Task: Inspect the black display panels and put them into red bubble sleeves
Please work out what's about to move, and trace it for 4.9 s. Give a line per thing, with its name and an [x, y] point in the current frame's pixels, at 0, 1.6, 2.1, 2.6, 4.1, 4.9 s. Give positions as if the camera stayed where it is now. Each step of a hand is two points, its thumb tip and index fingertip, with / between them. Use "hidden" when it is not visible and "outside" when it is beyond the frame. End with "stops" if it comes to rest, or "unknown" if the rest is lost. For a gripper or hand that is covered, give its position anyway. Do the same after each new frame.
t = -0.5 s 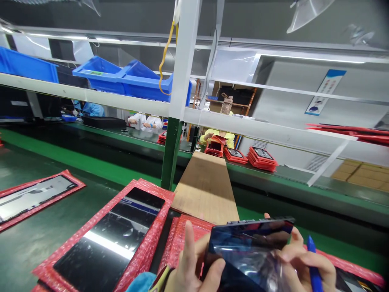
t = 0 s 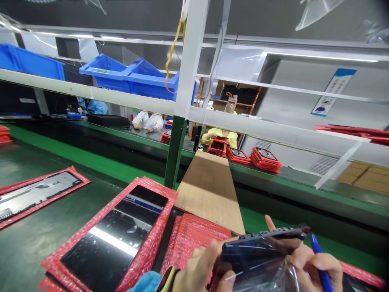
black display panel: [258, 268] [225, 264] [239, 254] [256, 262] outside [115, 252]
red bubble sleeve: [194, 243] [194, 243] [194, 243] [194, 243] [194, 243] [123, 261]
blue pen: [322, 264] hidden [300, 257] [326, 265] outside outside
left hand: [219, 280]/[206, 228] [202, 223]/[197, 187] [197, 229]/[215, 204] [200, 277]/[232, 232] [169, 281]/[169, 268] [131, 207]/[132, 202]
right hand: [292, 264]/[313, 267] [261, 232]/[270, 233] [273, 242]/[292, 240] [281, 251]/[329, 248] [216, 271]/[225, 247] [262, 277]/[254, 263]

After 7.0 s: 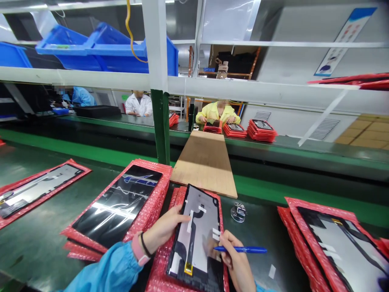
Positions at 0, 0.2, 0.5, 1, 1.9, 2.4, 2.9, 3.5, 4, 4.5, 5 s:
black display panel: [197, 238] [198, 234] [206, 210] [210, 199] [206, 184] [223, 194] [229, 186] [209, 176] [195, 166] [197, 181] [195, 188]
blue pen: [241, 249] [250, 248] [305, 258] [290, 231] [258, 209] [276, 206] [274, 220] [260, 214] [240, 219] [262, 226] [289, 242]
left hand: [194, 221]/[195, 210] [194, 226]/[197, 203] [198, 196]/[197, 177] [196, 180]/[190, 159] [195, 179]/[196, 178] [206, 199]/[229, 190] [197, 179]/[199, 184] [167, 164]/[168, 162] [153, 162]/[156, 161] [153, 163]/[155, 167] [155, 164]/[154, 171]
right hand: [219, 231]/[224, 248] [234, 228]/[225, 238] [265, 213]/[252, 212] [241, 197]/[238, 205] [232, 182]/[234, 179] [254, 191]/[237, 192] [254, 202]/[243, 181] [239, 198]/[235, 176] [218, 211]/[226, 178] [233, 206]/[234, 193] [247, 210]/[237, 199]

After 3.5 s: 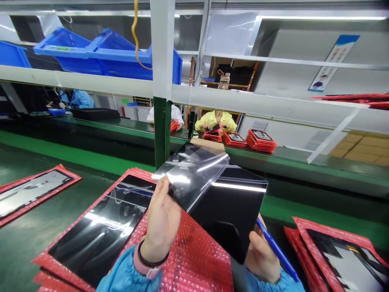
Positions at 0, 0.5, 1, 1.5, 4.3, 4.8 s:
black display panel: [213, 195] [197, 183] [201, 201] [199, 208] [234, 243] [247, 243]
blue pen: [277, 250] [255, 258] [286, 273] outside hidden [317, 240]
left hand: [166, 180]/[168, 178] [152, 179]/[154, 179] [151, 179]/[153, 185] [153, 181]/[152, 189] [194, 236]/[209, 247] [216, 266]/[190, 206]
right hand: [251, 227]/[242, 196] [227, 246]/[234, 200] [246, 240]/[245, 222] [261, 243]/[246, 226] unknown

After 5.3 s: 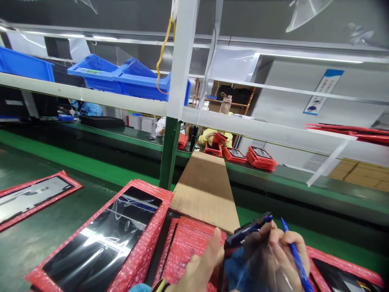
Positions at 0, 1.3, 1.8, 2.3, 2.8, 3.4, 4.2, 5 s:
black display panel: [249, 264] [236, 261] [238, 262] [234, 268] [241, 268] [209, 287] outside [190, 291]
red bubble sleeve: [191, 250] [191, 250] [191, 250] [191, 250] [191, 250] [191, 250] [191, 250] outside
blue pen: [297, 257] hidden [304, 268] [305, 269] [305, 271] [257, 271] outside hidden
left hand: outside/[216, 232] [209, 233]/[221, 214] [209, 224]/[219, 209] [205, 219]/[209, 198] [198, 249]/[205, 219] [173, 258]/[174, 239] outside outside/[193, 273]

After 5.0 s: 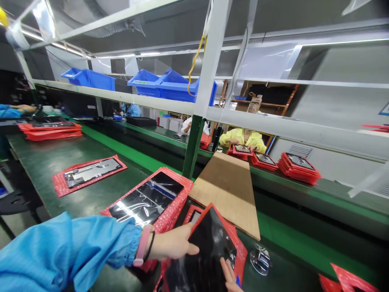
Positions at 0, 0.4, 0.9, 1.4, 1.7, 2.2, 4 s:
black display panel: [202, 255] [151, 212] [141, 203] stops
black display panel: [194, 217] [194, 217] [194, 217] [194, 217] [196, 270] [201, 268] [227, 216]
red bubble sleeve: [205, 257] [155, 217] [144, 210] stops
left hand: [202, 257]/[206, 245] [152, 193]/[158, 188] [141, 188]/[142, 190] [155, 218]/[160, 209] [182, 255]/[181, 233] [186, 261]/[184, 233] [211, 194]/[211, 172]

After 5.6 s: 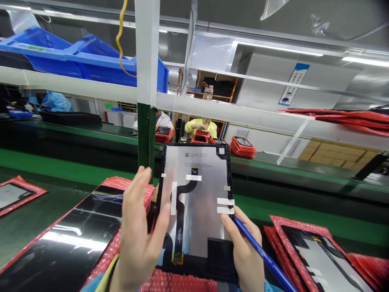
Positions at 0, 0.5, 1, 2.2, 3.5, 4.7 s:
black display panel: [196, 211] [200, 207] [206, 210] [205, 202] [175, 186] [175, 196]
blue pen: [265, 255] [264, 246] [288, 251] [265, 243] [237, 244] [248, 254]
right hand: [223, 216]/[220, 210] [227, 208]/[225, 211] [245, 203]/[233, 205] [244, 222]/[226, 215] [205, 234]/[212, 198] [213, 233]/[214, 212]

